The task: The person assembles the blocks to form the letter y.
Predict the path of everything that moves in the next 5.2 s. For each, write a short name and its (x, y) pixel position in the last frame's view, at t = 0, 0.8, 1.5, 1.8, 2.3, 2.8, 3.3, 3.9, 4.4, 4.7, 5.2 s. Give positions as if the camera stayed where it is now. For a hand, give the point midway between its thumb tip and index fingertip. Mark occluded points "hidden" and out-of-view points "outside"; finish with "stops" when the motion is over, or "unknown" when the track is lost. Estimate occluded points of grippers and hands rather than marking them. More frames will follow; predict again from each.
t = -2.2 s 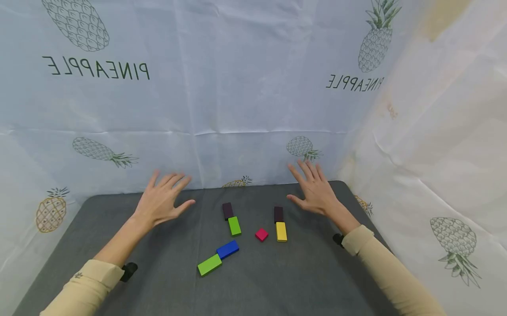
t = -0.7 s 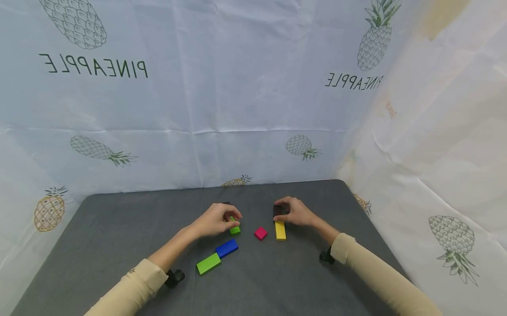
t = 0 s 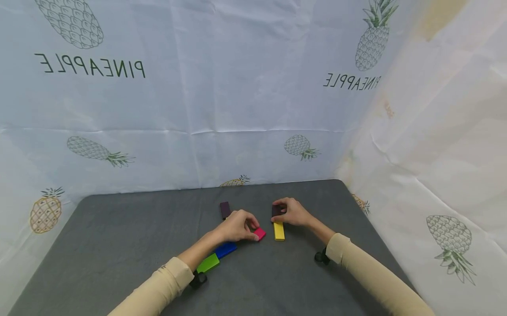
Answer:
dark purple block: (276, 212) (276, 211) (271, 210) (265, 212) (265, 213) (264, 215) stops
right hand: (272, 214) (272, 215) (267, 212) (262, 215) stops

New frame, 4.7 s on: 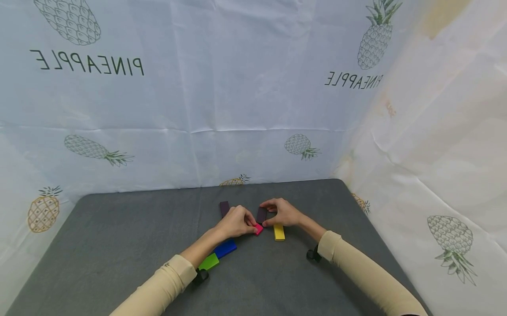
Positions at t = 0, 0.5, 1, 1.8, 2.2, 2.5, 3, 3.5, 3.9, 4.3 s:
yellow block: (279, 232) (279, 232) (279, 232) (279, 230) (279, 230) (279, 226) (272, 204) (265, 199) stops
right hand: (261, 217) (262, 215) (270, 217) (278, 230) (278, 232) (277, 229) (272, 206) (264, 200) stops

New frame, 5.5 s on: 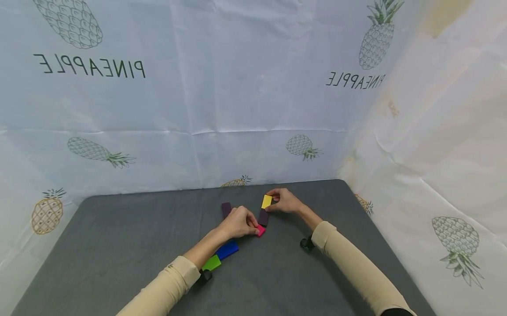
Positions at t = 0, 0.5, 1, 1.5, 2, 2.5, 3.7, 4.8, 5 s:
green block: hidden hidden (234, 230) (234, 230) (234, 230) (233, 226) (237, 225) (250, 219) (249, 219)
left hand: (258, 233) (258, 234) (251, 225) (238, 225) (231, 228) (231, 230) (235, 229) (248, 223) (248, 222)
right hand: (266, 203) (266, 203) (264, 201) (256, 219) (256, 225) stops

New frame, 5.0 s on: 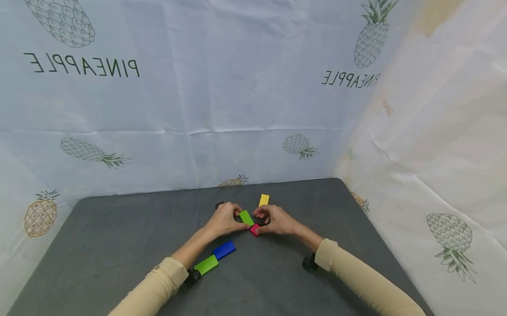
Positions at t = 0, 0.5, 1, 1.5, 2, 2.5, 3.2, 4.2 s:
dark purple block: (219, 205) (219, 205) (219, 205) (219, 205) (219, 205) (219, 205) (223, 208) (235, 204)
left hand: (245, 221) (244, 221) (244, 222) (244, 222) (240, 220) (227, 211) (222, 213) (232, 207)

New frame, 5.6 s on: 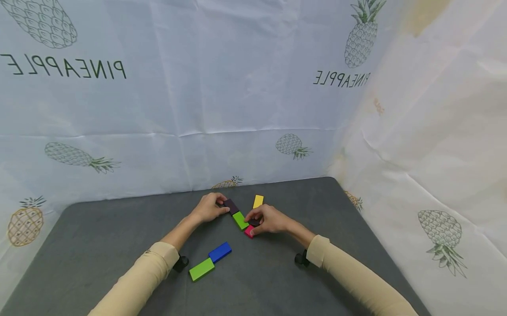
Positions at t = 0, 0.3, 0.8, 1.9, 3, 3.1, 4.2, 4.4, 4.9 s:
blue block: (219, 252) (219, 252) (219, 252) (219, 252) (223, 250) (226, 248) (241, 240) stops
left hand: (226, 207) (227, 207) (225, 208) (223, 239) (225, 254) (228, 252) (242, 244) (242, 246) (239, 251)

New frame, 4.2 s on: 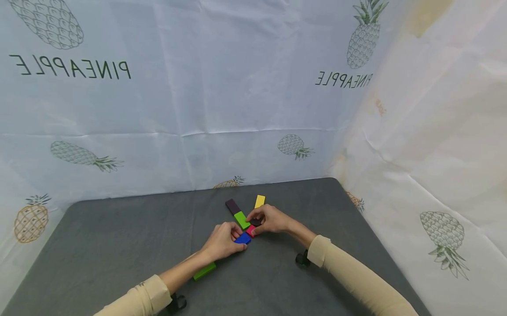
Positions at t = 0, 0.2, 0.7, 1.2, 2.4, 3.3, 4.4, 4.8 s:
left hand: (244, 243) (243, 245) (241, 251) (242, 250) (234, 251) (207, 270) (203, 276) (212, 271)

